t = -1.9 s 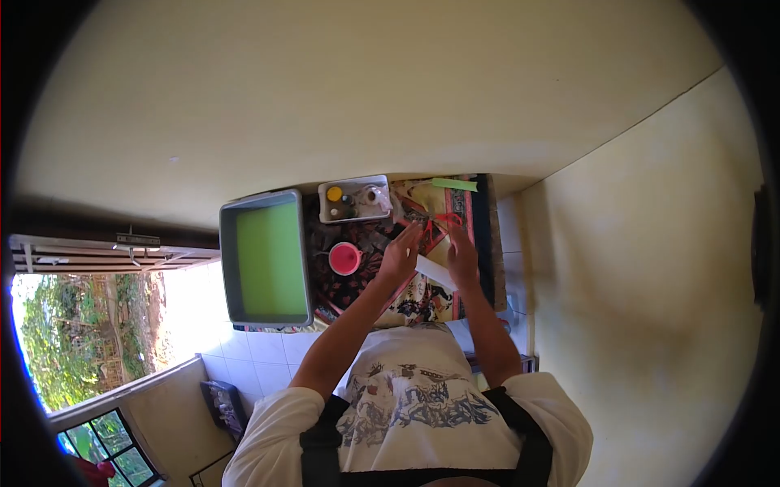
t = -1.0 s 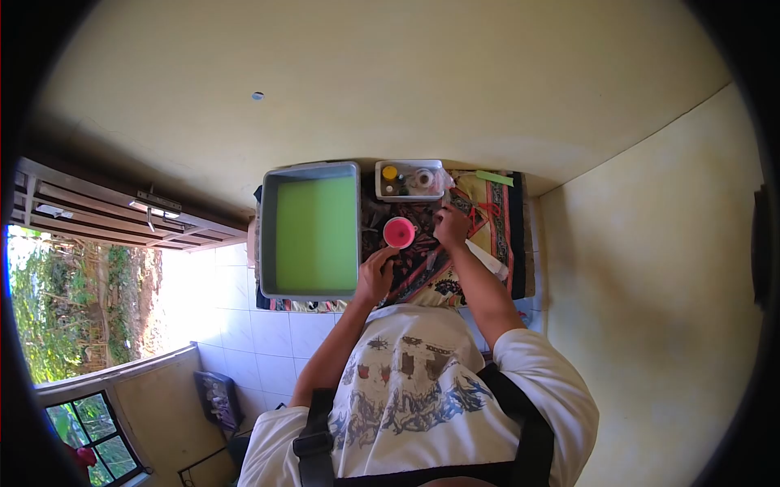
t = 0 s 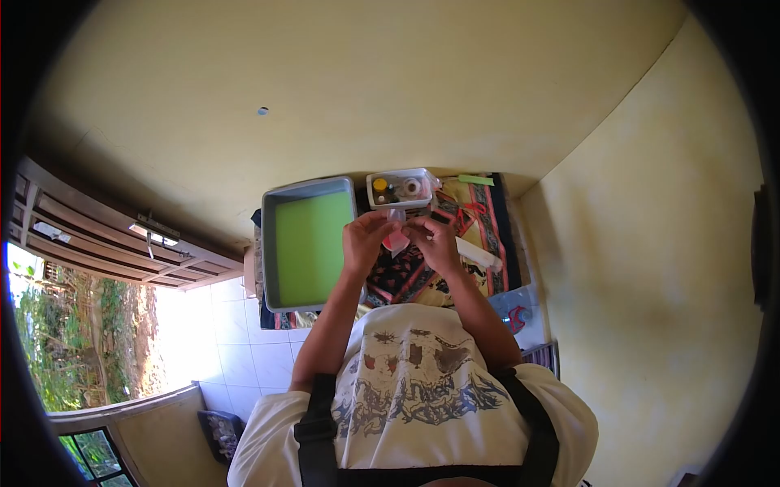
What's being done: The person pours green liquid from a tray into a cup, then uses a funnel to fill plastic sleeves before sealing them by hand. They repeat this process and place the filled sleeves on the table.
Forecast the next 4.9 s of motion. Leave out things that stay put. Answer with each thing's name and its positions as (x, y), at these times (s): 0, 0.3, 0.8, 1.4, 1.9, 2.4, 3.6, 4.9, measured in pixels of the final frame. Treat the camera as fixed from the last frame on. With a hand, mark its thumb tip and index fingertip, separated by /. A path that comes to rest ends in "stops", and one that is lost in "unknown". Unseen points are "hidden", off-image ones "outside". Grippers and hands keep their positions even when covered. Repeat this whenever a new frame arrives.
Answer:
pink plastic funnel: (394, 240) (394, 240) (397, 236) (413, 186) (406, 192) (403, 194) (378, 205) (355, 221)
narrow clear plastic sleeve: (396, 234) (386, 243) (381, 244) (385, 227) (387, 230) (388, 231) (392, 237) (372, 246)
left hand: (395, 223)/(390, 214) (381, 233)/(378, 225) (379, 240)/(373, 230) (383, 227)/(375, 214) (386, 225)/(378, 211) (386, 230)/(379, 215) (387, 226)/(374, 208) (362, 234)/(345, 211)
right hand: (404, 230)/(404, 224) (408, 230)/(413, 220) (405, 228)/(408, 225) (440, 181)/(436, 180) (437, 181)/(430, 180) (435, 184)/(425, 182) (401, 216)/(400, 199) (391, 256)/(400, 212)

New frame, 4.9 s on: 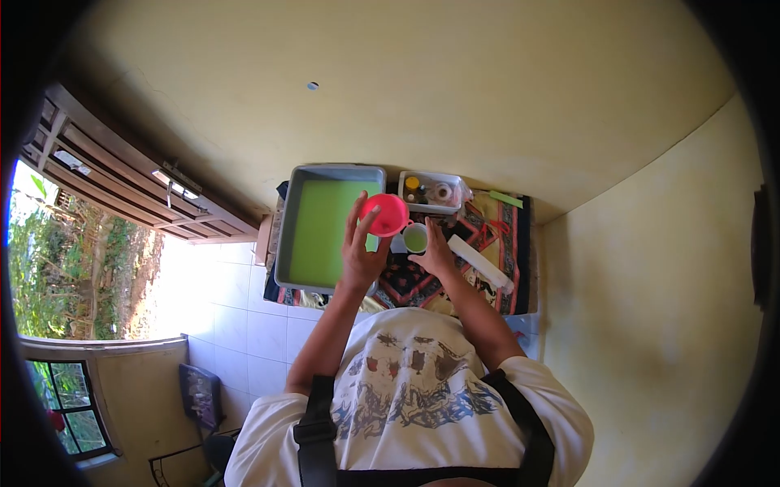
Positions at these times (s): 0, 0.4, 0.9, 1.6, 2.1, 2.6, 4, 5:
pink plastic funnel: (385, 215) (395, 218) (426, 210) (426, 208) (428, 206) (426, 204) (418, 200) (412, 205)
translucent plastic cup: (416, 237) (447, 221) (473, 198) (460, 195) (457, 191) (450, 187) (437, 180) (431, 175)
narrow clear plastic sleeve: (397, 245) (401, 247) (429, 241) (430, 242) (430, 241) (426, 236) (416, 232) (407, 239)
left hand: (389, 230)/(378, 205) (397, 233)/(389, 206) (427, 230)/(424, 198) (432, 226)/(426, 195) (431, 225)/(427, 193) (427, 220)/(427, 189) (422, 216)/(416, 184) (415, 220)/(402, 182)
right hand: (410, 256)/(428, 215) (437, 235)/(468, 202) (471, 226)/(487, 165) (468, 219)/(462, 162) (471, 213)/(456, 160) (468, 207)/(448, 156) (453, 196)/(428, 153) (427, 196)/(408, 156)

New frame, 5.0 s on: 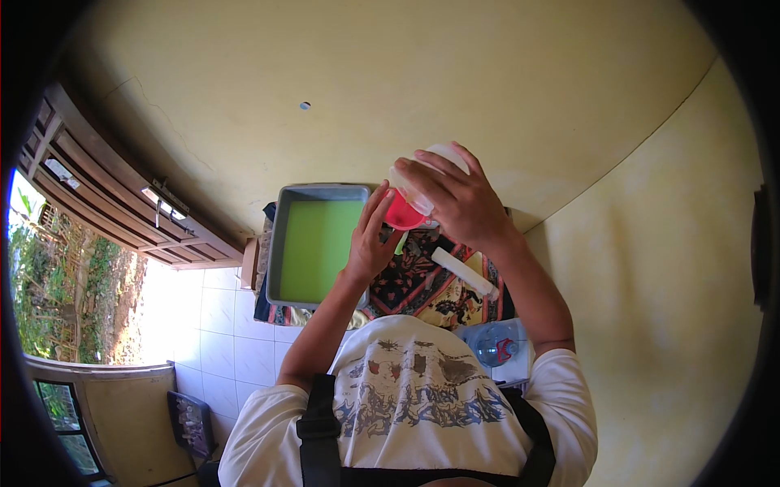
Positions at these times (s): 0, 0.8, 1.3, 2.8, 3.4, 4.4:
pink plastic funnel: (403, 212) (385, 224) (388, 224) (284, 222) (275, 225) (383, 205)
translucent plastic cup: (423, 179) (406, 255) (407, 257) (334, 244) (322, 254) (417, 177)
narrow clear plastic sleeve: (400, 243) (385, 256) (390, 254) (290, 249) (281, 252) (380, 240)
left hand: (405, 226)/(394, 190) (387, 242)/(357, 201) (390, 241)/(364, 204) (289, 237)/(264, 211) (281, 241)/(256, 214) (383, 222)/(364, 185)
right hand: (419, 199)/(403, 163) (399, 267)/(415, 237) (402, 273)/(419, 238) (339, 245)/(327, 229) (329, 265)/(317, 240) (429, 199)/(424, 147)

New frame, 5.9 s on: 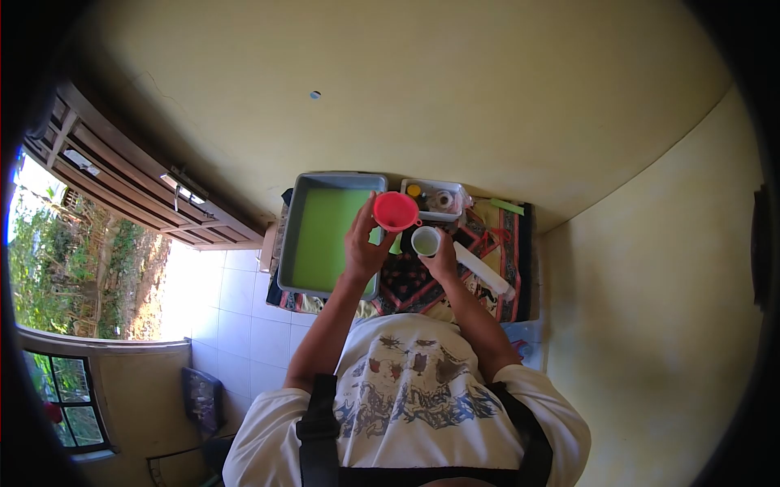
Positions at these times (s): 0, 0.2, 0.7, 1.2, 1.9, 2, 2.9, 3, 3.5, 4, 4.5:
pink plastic funnel: (395, 212) (390, 215) (403, 220) (447, 206) (422, 246) stops
narrow clear plastic sleeve: (395, 245) (391, 246) (399, 249) (401, 246) (402, 248) (404, 246) (422, 250) (425, 253) (433, 242) (438, 236) (454, 255)
left hand: (396, 229)/(373, 192) (394, 233)/(368, 194) (402, 236)/(377, 197) (407, 231)/(385, 193) (405, 234)/(399, 207) (407, 235)/(401, 211) (422, 248)/(426, 238) (426, 246)/(429, 238) (433, 243)/(437, 233) (431, 235)/(444, 248) (445, 238)/(451, 241)
right hand: (420, 254)/(436, 226) (417, 263)/(433, 231) (405, 252)/(433, 199) (432, 218)/(473, 183) (415, 261)/(432, 230) (417, 253)/(432, 225) (419, 236)/(420, 230) (424, 233)/(426, 229) (446, 223)/(443, 222) (442, 227)/(441, 227) (460, 255)/(456, 255)

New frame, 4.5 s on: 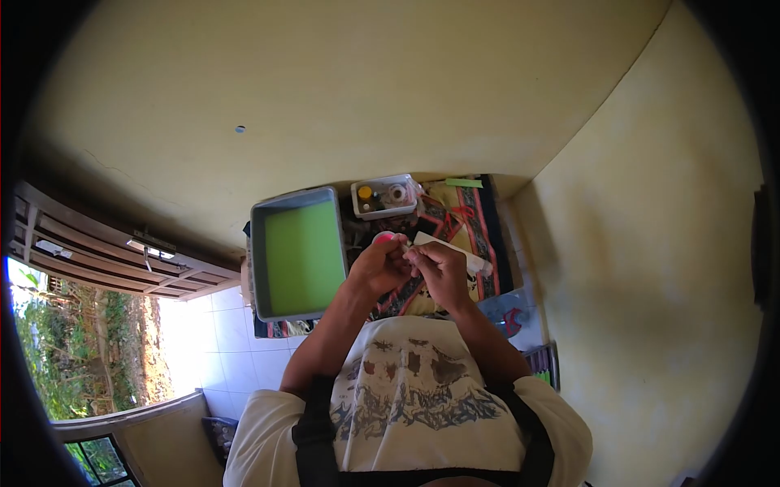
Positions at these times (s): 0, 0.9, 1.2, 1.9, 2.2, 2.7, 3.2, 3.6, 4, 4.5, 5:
narrow clear plastic sleeve: (407, 251) (422, 232) (412, 234) (416, 240) (417, 241) (412, 244) (410, 243) (409, 240) (410, 245) (420, 234) (425, 216)
left hand: (396, 236)/(403, 238) (420, 213)/(414, 207) (411, 206)/(410, 199) (408, 213)/(402, 205) (406, 212)/(402, 204) (395, 226)/(392, 225) (400, 210)/(395, 194) (400, 226)/(393, 215) (400, 227)/(396, 222) (414, 220)/(410, 210) (420, 210)/(416, 207)
right hand: (410, 251)/(407, 252) (418, 200)/(416, 197) (417, 198)/(413, 197) (412, 211)/(410, 203) (413, 213)/(410, 203) (402, 223)/(402, 213) (407, 217)/(405, 209) (408, 228)/(406, 223) (412, 226)/(411, 228) (423, 210)/(416, 213) (429, 205)/(424, 209)

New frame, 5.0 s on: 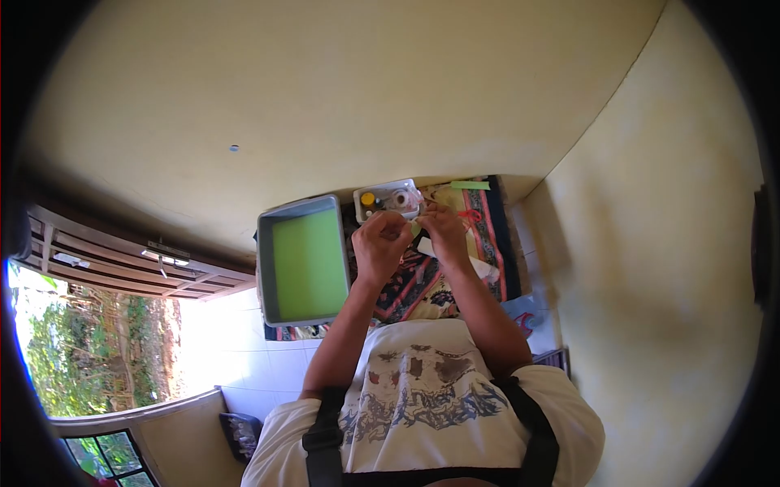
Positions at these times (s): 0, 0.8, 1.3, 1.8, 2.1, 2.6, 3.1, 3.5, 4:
narrow clear plastic sleeve: (414, 229) (379, 257) (390, 262) (460, 221) (463, 195) (466, 192) stops
left hand: (405, 225)/(401, 222) (373, 229)/(369, 226) (379, 230)/(377, 228) (432, 197)/(431, 202) (436, 202)/(437, 205) (456, 216)/(459, 209) (460, 217)/(462, 205) (423, 246)/(427, 231) (388, 248)/(392, 233)
right hand: (418, 217)/(416, 220) (377, 238)/(381, 233) (388, 251)/(394, 245) (457, 226)/(464, 212) (477, 194)/(472, 187) (478, 197)/(477, 184) (482, 210)/(485, 194) (469, 245)/(468, 232) (423, 248)/(426, 238)

